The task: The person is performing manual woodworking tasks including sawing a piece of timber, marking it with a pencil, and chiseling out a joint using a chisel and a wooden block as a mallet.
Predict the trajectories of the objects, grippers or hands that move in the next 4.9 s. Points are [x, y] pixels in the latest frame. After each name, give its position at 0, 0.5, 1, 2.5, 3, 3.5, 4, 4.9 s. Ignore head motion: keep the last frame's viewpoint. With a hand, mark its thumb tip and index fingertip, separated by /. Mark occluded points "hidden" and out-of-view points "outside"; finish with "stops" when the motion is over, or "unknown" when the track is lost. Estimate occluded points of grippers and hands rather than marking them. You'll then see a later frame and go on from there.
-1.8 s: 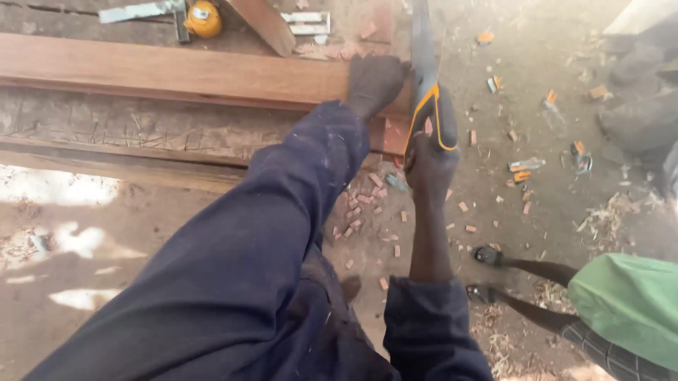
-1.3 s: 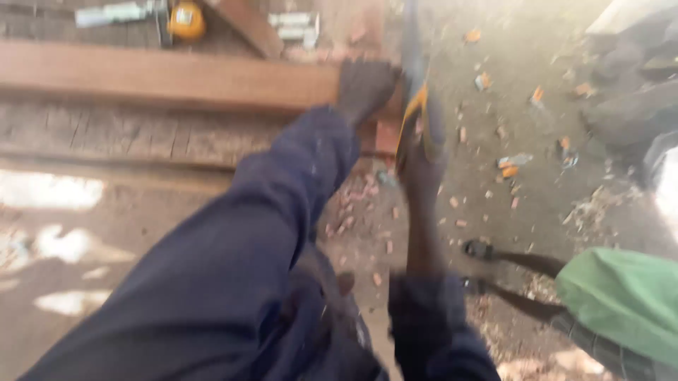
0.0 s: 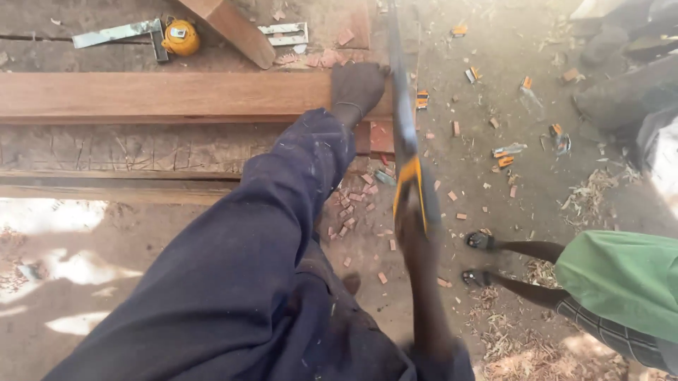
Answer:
hand saw with yellow and black handle: [406, 138] [400, 116] [405, 97] [398, 154] [404, 189] [415, 148] outside [304, 6]
wooden block mallet: [230, 26] [230, 26] [230, 26] [230, 26] [230, 26] [230, 26] [230, 26] outside
flat metal chisel blade: [284, 34] [284, 34] [284, 34] [284, 34] [284, 34] [284, 34] [284, 34] [249, 29]
long timber plank: [191, 97] [187, 106] [188, 103] [187, 104] [185, 102] [186, 113] [130, 129] [162, 133]
left hand: [385, 71]/[380, 87] [378, 78]/[378, 89] [381, 81]/[374, 91] [375, 71]/[371, 78] [371, 68]/[371, 75] [363, 80]/[363, 77] [377, 99]/[379, 103] [256, 49]/[260, 44]
right hand: [408, 216]/[409, 209] [400, 181]/[405, 201] [404, 150]/[408, 161] [395, 224]/[398, 233] [416, 263]/[408, 254] [423, 213]/[424, 216] [328, 12]/outside [246, 3]/outside

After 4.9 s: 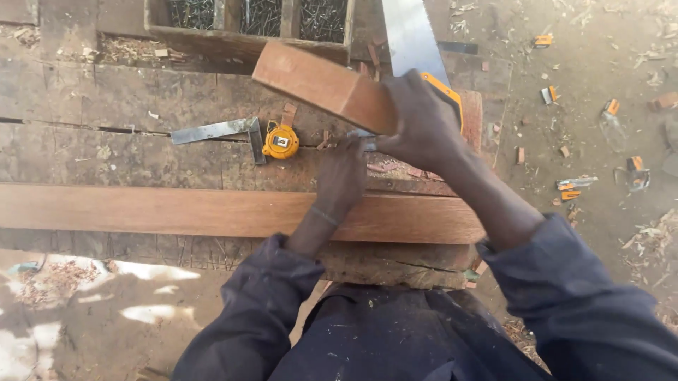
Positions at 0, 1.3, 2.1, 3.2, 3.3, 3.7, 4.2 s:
wooden block mallet: [328, 90] outside [657, 294] [603, 262] [568, 264] [559, 275] [662, 288]
flat metal chisel blade: [362, 140] [630, 207] [608, 233] [593, 234] [567, 235] [544, 239] [573, 250]
left hand: [366, 157]/[367, 146] [643, 210]/[628, 198] [611, 235]/[599, 230] [594, 240]/[588, 238] [577, 236]/[571, 236] [546, 233]/[537, 229] [559, 230]/[553, 226]
right hand: [377, 144]/[383, 91] [649, 350]/[633, 327] [631, 342]/[616, 324] [578, 345]/[575, 332] [568, 328]/[575, 297] [559, 337]/[560, 308] [634, 332]/[631, 314]

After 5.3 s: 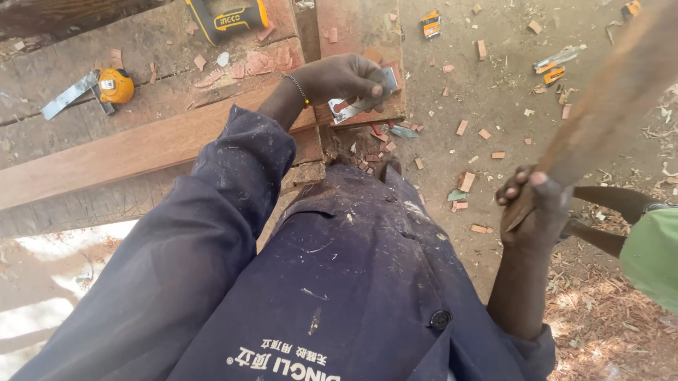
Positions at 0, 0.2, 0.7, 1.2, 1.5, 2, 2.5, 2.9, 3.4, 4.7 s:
wooden block mallet: [599, 111] [569, 131] [508, 143] [398, 164] [493, 181] [374, 166] [420, 178] [350, 173] [404, 185] [443, 146]
flat metal chisel blade: [366, 99] [365, 104] [360, 107] [342, 116] [342, 118] [329, 119] [327, 114] [317, 113] [246, 69] [323, 86]
left hand: [387, 95]/[364, 95] [386, 99]/[372, 101] [380, 105]/[376, 107] [371, 115]/[359, 112] [367, 114]/[364, 115] [355, 117]/[356, 117] [345, 121]/[346, 123] [337, 123]/[337, 124] [217, 9]/[235, 21] [345, 82]/[343, 86]
right hand: [530, 178]/[544, 156] [458, 185]/[462, 181] [426, 206]/[433, 193] [382, 226]/[406, 205] [404, 220]/[413, 208] [346, 231]/[383, 205] [352, 229]/[393, 209] [321, 239]/[357, 215] [368, 232]/[381, 223] [398, 199]/[405, 187]

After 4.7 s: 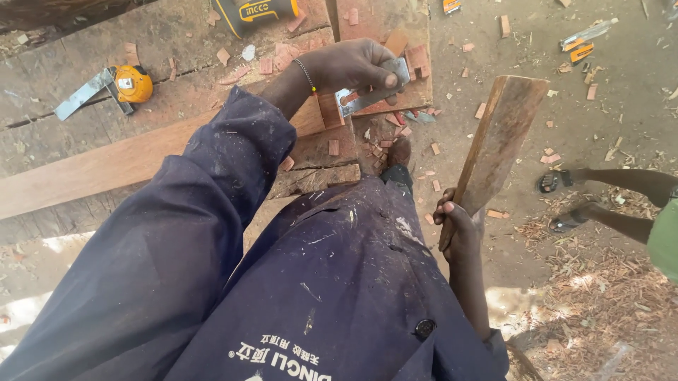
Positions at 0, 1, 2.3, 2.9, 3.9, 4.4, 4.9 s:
wooden block mallet: [496, 150] [487, 146] [417, 143] [475, 137] [436, 154] [450, 158] [432, 157]
flat metal chisel blade: [374, 91] [373, 92] [362, 100] [351, 99] [254, 85] [326, 87] [333, 91]
left hand: [400, 87]/[395, 91] [400, 88]/[397, 91] [386, 95]/[388, 97] [378, 101]/[378, 101] [239, 52]/[257, 53] [337, 63]/[338, 76] [351, 78]/[344, 89]
right hand: [445, 206]/[451, 192] [440, 201]/[452, 187] [384, 205]/[413, 181] [401, 203]/[411, 196] [402, 214]/[420, 203] [413, 214]/[430, 197] [399, 221]/[416, 209]

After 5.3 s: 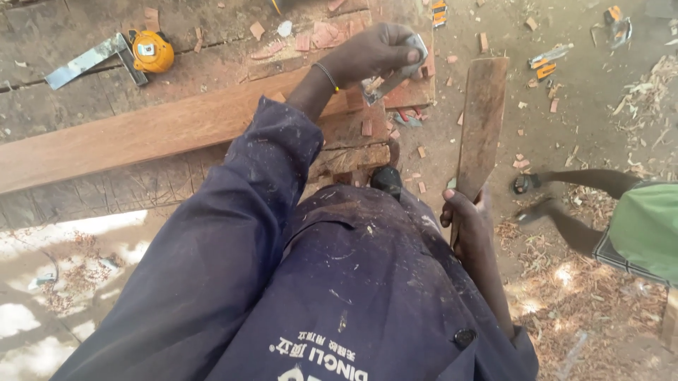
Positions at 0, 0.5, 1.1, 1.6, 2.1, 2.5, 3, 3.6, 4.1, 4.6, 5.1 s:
wooden block mallet: [480, 132] [489, 118] [475, 124] [541, 140] [439, 147] [423, 160] [447, 144] [499, 152] [421, 142] [441, 134] [408, 138]
flat metal chisel blade: [396, 74] [398, 90] [392, 93] [386, 96] [381, 99] [377, 102] [369, 101] [366, 78] [366, 91] [365, 89] [359, 86]
left hand: [424, 62]/[417, 71] [420, 83]/[420, 85] [417, 84]/[420, 89] [414, 91]/[414, 94] [390, 101]/[386, 102] [386, 102]/[386, 98] [378, 107]/[376, 104] [386, 72]/[383, 75] [388, 86]/[387, 90] [385, 85]/[387, 87] [378, 82]/[374, 84]
right hand: [447, 196]/[459, 185] [453, 191]/[466, 177] [458, 195]/[478, 172] [462, 199]/[460, 205] [426, 220]/[432, 218] [402, 222]/[430, 195] [415, 209]/[440, 193] [453, 211]/[470, 196] [400, 210]/[430, 181] [416, 205]/[439, 178] [387, 204]/[414, 185]

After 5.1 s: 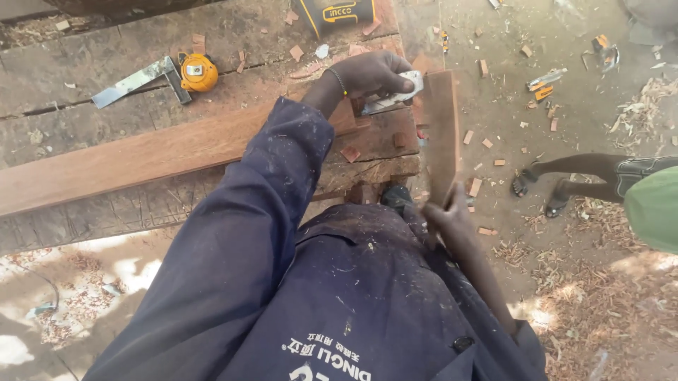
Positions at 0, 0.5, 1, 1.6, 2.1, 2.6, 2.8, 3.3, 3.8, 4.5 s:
wooden block mallet: [442, 141] [494, 147] [445, 150] [506, 145] [464, 131] [306, 38] stops
flat metal chisel blade: [392, 94] [394, 83] [389, 108] [386, 110] [297, 35] [295, 129] hidden hidden hidden hidden
long timber plank: [180, 149] [180, 149] [180, 149] [180, 149] [180, 149] [180, 149] [157, 156] [167, 148] [187, 192] [194, 163]
small wood offcut: hidden hidden hidden hidden [284, 121] [320, 164] [334, 181] [329, 173] hidden hidden
left hand: [410, 90]/[406, 92] [409, 72]/[410, 77] [412, 106]/[410, 107] [410, 109]/[406, 112] [345, 39]/[348, 37] [325, 139]/[326, 130] [328, 180]/[329, 167] [302, 148]/[285, 92] [350, 206]/[339, 151] [355, 158]/[328, 125]
right hand: [423, 204]/[444, 187] [463, 208]/[482, 189] [428, 218]/[446, 194] [443, 207]/[451, 199] [440, 196]/[449, 176] [338, 79]/[343, 37] [347, 94]/[349, 88] [357, 123]/[344, 99] [373, 199]/[369, 147] [385, 154]/[390, 125]

